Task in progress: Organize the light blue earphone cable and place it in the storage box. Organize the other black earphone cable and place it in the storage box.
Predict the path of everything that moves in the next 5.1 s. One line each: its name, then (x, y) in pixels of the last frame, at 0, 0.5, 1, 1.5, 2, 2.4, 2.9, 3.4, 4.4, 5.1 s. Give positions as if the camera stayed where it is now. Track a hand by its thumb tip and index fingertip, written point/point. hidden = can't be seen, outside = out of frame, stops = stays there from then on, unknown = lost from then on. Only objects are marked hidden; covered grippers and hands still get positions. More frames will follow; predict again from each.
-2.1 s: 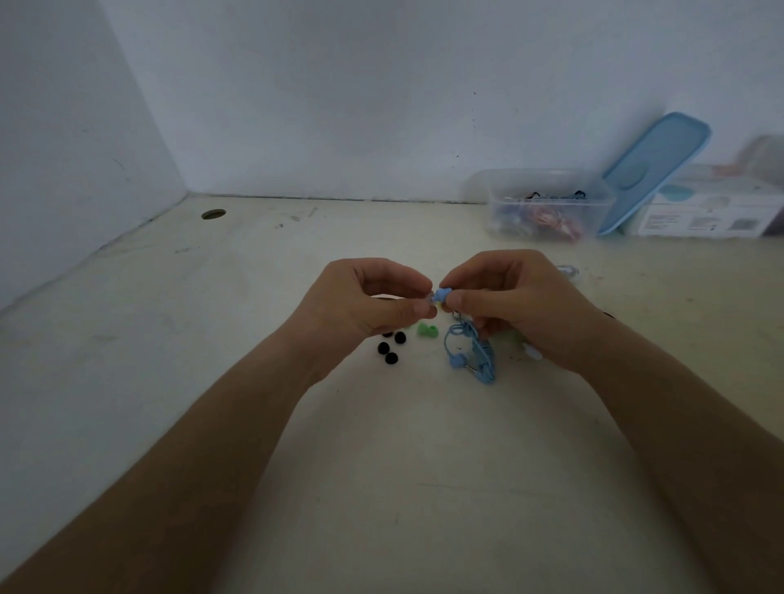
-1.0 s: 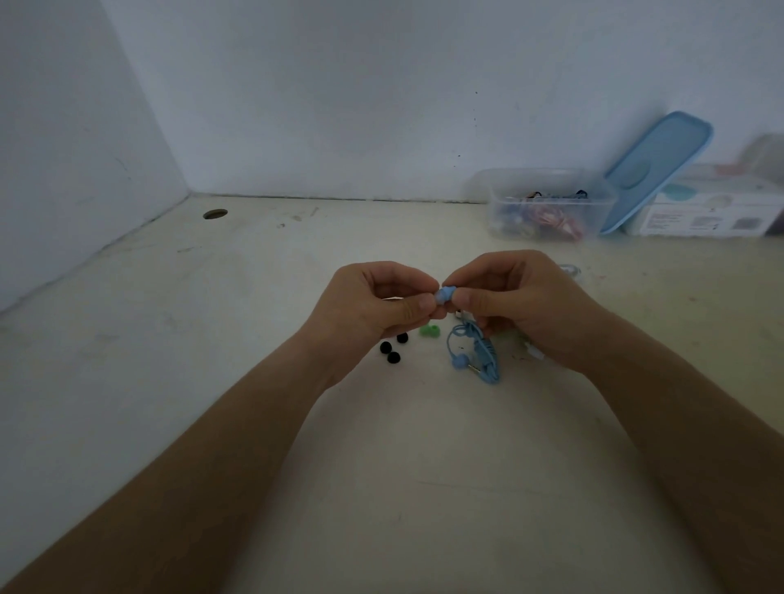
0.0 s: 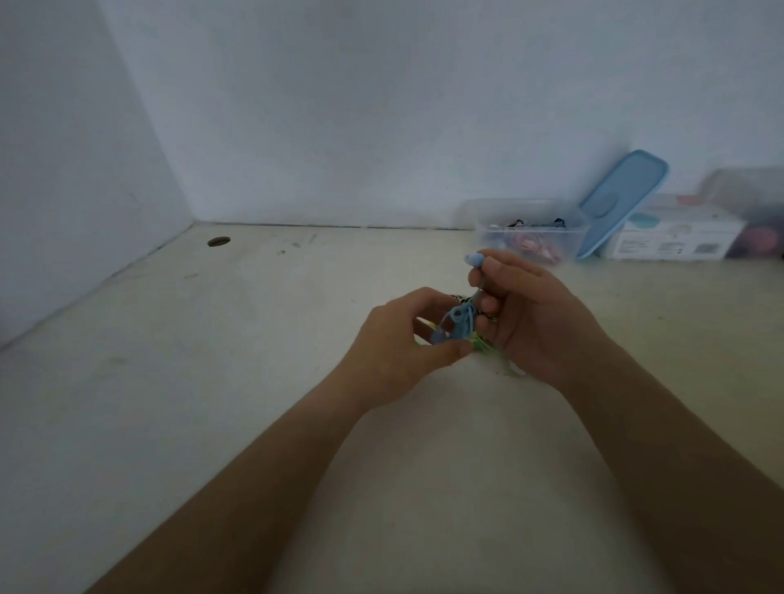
light blue earphones: (458, 318) (473, 265) (531, 193) (519, 226) stops
black earphones: hidden hidden (549, 328) (549, 328) (544, 322) (541, 317) (538, 264) (549, 241) (474, 346) (523, 341)
left hand: (472, 344)/(462, 311) (470, 268)/(475, 263) (522, 195)/(516, 189) (501, 194)/(502, 193) (507, 323)/(509, 310) (504, 331)/(513, 323) (509, 304)/(502, 278) (514, 285)/(530, 286) (477, 362)/(477, 324) (390, 351)/(384, 342)
right hand: (482, 266)/(465, 262) (493, 254)/(485, 254) (551, 184)/(551, 183) (555, 184)/(542, 192) (556, 316)/(542, 309) (547, 327)/(550, 314) (570, 264)/(549, 256) (574, 243)/(557, 237) (473, 343)/(455, 335) (473, 268)/(459, 277)

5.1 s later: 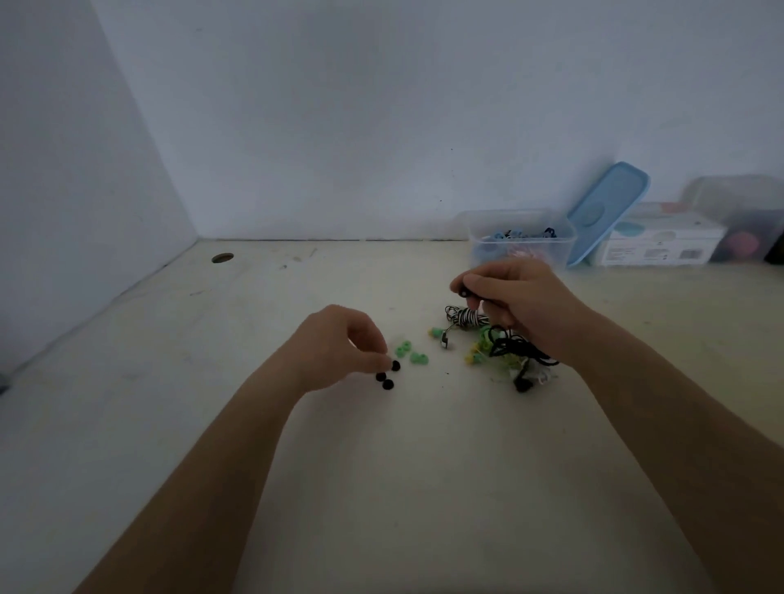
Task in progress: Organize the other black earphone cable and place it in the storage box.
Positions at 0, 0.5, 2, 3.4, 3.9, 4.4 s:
black earphones: (514, 349) (482, 366) (472, 366) stops
black ear tip: (381, 376) (379, 373) (425, 312) stops
left hand: (389, 361)/(383, 353) (377, 377)/(380, 369) (418, 318)/(422, 304) stops
right hand: (465, 281)/(452, 290) (429, 313)/(416, 316) (442, 308)/(439, 301) stops

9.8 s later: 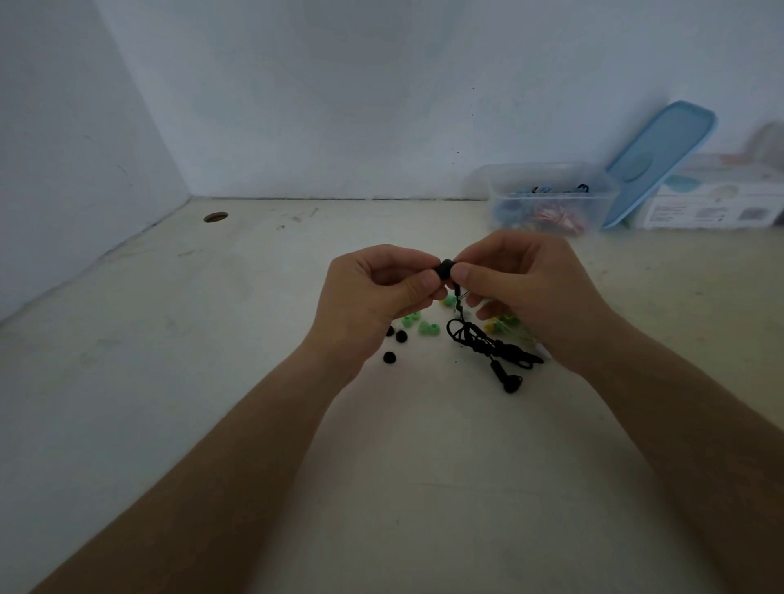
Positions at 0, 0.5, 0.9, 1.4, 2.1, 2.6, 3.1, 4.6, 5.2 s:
black earphones: (491, 345) (490, 345) (489, 348) (491, 345) (489, 350) (468, 346) (489, 349) stops
black ear tip: (390, 358) (390, 358) (390, 358) (390, 358) (390, 358) (390, 358) hidden (420, 294) (425, 300)
left hand: (432, 281)/(433, 264) (432, 279)/(437, 263) (434, 282)/(434, 267) (434, 277)/(437, 259) (439, 277)/(446, 254) (420, 327)/(435, 310) (427, 361)/(439, 336) (415, 303)/(417, 292) (421, 312)/(420, 295)
right hand: (455, 271)/(457, 268) (457, 271)/(458, 269) (451, 273)/(454, 270) (457, 269)/(458, 266) (455, 268)/(463, 275) (497, 407)/(482, 378) (467, 284)/(472, 263) (446, 292)/(433, 280) (447, 296)/(441, 284)

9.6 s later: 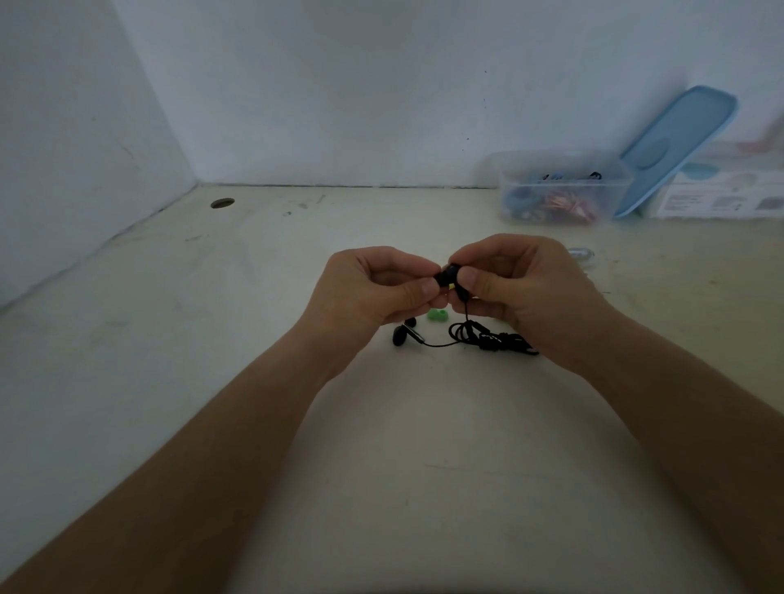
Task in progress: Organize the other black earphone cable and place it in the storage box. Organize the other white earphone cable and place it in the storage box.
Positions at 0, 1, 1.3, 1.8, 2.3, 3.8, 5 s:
black earphones: (491, 338) (490, 338) (496, 336) (497, 336) (497, 325) (565, 160) (565, 160)
white earphones: hidden hidden hidden hidden hidden (550, 266) (571, 166)
left hand: (433, 289)/(436, 274) (426, 329)/(427, 307) (412, 343)/(428, 331) (447, 328)/(452, 322) (483, 306)/(486, 306) (527, 186)/(540, 187) (486, 237)/(497, 222)
right hand: (457, 276)/(453, 264) (465, 271)/(441, 260) (475, 271)/(462, 260) (500, 333)/(485, 304) (500, 343)/(485, 327) (612, 164)/(595, 158) (576, 174)/(575, 172)

